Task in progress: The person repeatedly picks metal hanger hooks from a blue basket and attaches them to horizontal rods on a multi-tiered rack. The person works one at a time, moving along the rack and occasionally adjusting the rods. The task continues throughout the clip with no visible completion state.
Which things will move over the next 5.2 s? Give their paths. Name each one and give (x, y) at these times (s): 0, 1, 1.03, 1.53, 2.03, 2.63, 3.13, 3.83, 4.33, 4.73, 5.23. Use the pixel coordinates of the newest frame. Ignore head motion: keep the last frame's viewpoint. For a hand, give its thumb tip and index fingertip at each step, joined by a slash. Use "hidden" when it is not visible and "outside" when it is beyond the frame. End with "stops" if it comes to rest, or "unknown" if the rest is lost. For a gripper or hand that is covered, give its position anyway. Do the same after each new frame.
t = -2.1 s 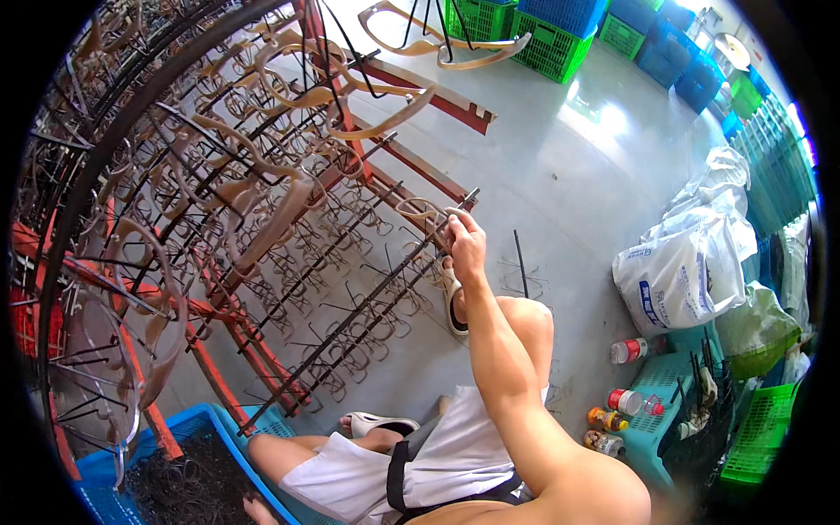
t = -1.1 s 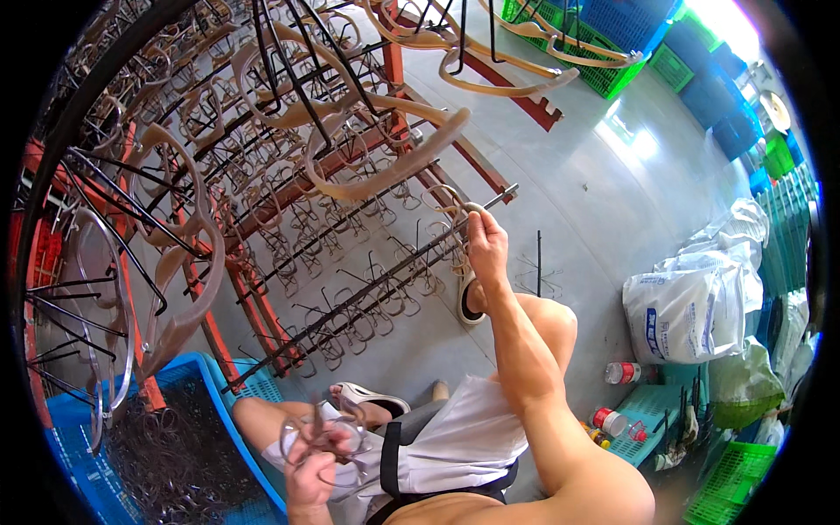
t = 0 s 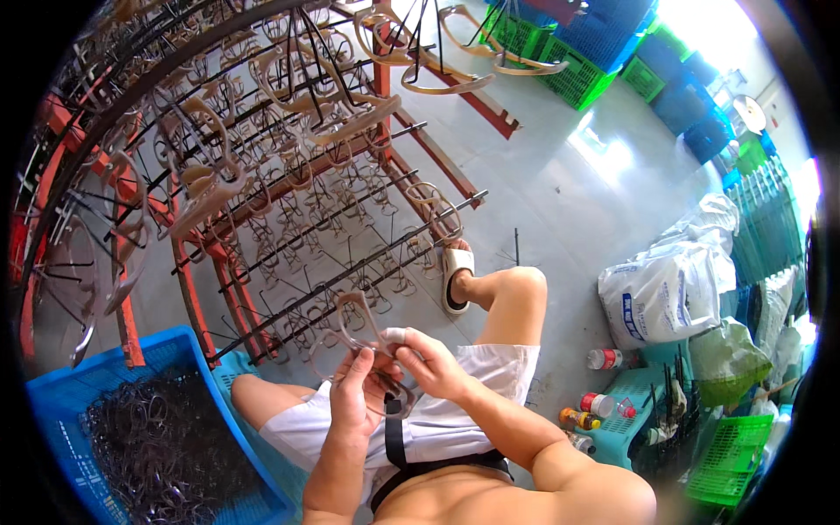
translucent brown eyeglass frame: (360, 328) (423, 241) (434, 229) (401, 225) (399, 223) (390, 225) (388, 224) (386, 231) (381, 231) (376, 229) (374, 233)
translucent brown eyeglass frame: (361, 374) (364, 376) (364, 375) (336, 355) (187, 352) (212, 362) (212, 366) (200, 400) (221, 404) (237, 402) (284, 416)
translucent brown eyeglass frame: (364, 378) (366, 381) (367, 380) (336, 361) (188, 355) (213, 366) (214, 371) (203, 403) (224, 407) (240, 405) (285, 420)
left hand: (364, 351)/(374, 345) (371, 371)/(379, 363) (374, 370)/(381, 362) (350, 376)/(348, 366) (205, 359)/(190, 349) (225, 364)/(217, 351) (227, 373)/(218, 358) (203, 394)/(205, 401) (210, 415)/(215, 411) (218, 422)/(231, 415) (268, 437)/(274, 426)
right hand: (396, 360)/(387, 330) (452, 259)/(442, 263) (463, 250)/(453, 254) (415, 231)/(411, 227) (418, 221)/(411, 225) (411, 222)/(404, 223) (408, 225)/(401, 222) (400, 234)/(397, 228) (395, 234)/(393, 227) stops

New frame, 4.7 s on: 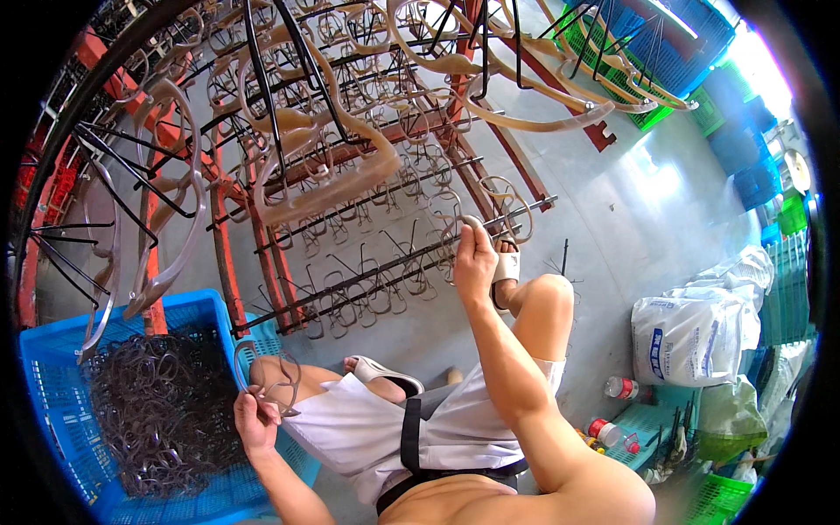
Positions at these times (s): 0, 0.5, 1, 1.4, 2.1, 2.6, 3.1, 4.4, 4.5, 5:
translucent brown eyeglass frame: (266, 377) (317, 400) (349, 386) (412, 354) (411, 238) (413, 239) (400, 245) (412, 248) stops
translucent brown eyeglass frame: (269, 381) (317, 404) (350, 391) (315, 363) (267, 392) (279, 380) (301, 371) (357, 309) (381, 279) (370, 266)
left hand: (242, 396)/(257, 389) (296, 421)/(304, 409) (343, 408)/(352, 402) (320, 383)/(325, 370) (245, 402)/(257, 397) (252, 396)/(268, 393) (271, 383)/(288, 382) (303, 371)/(306, 371) (242, 368)/(242, 370) (235, 385)/(230, 384)
right hand: (465, 228)/(464, 221) (462, 229)/(463, 221) (471, 230)/(474, 219) (423, 331)/(419, 338) (435, 239)/(426, 240) (435, 243)/(425, 238) (413, 252)/(412, 241) (385, 318)/(384, 295) (399, 290)/(400, 271) (384, 267)/(389, 256)

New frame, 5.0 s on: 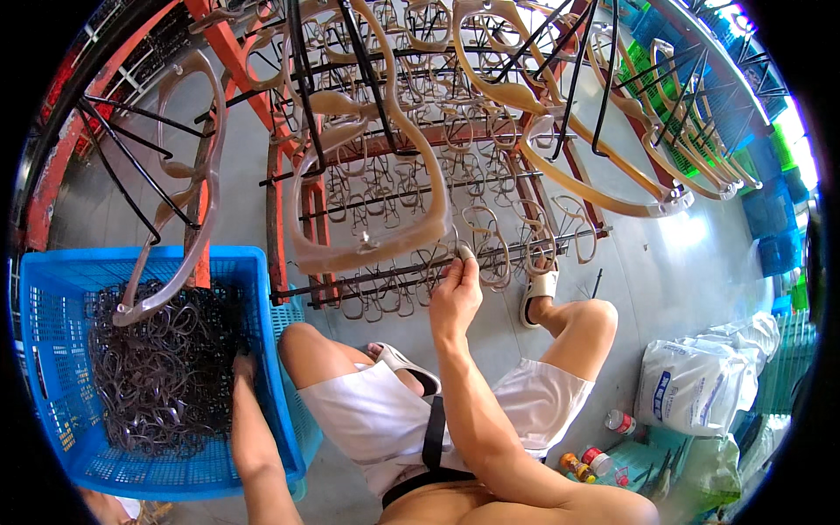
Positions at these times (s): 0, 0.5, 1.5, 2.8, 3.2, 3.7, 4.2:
bunch of brown eyeglass frames: hidden (226, 362) (224, 371) (302, 371) (302, 368) (310, 364) (310, 363)
left hand: (251, 345)/(245, 343) (226, 357)/(226, 355) (229, 366)/(230, 361) (281, 394)/(279, 379) (281, 393)/(279, 376) (288, 389)/(286, 371) (291, 391)/(288, 373)
right hand: (459, 260)/(464, 250) (461, 255)/(456, 246) (441, 259)/(439, 250) (448, 252)/(451, 240) (448, 252)/(454, 239) (441, 256)/(443, 244) (457, 254)/(453, 245)

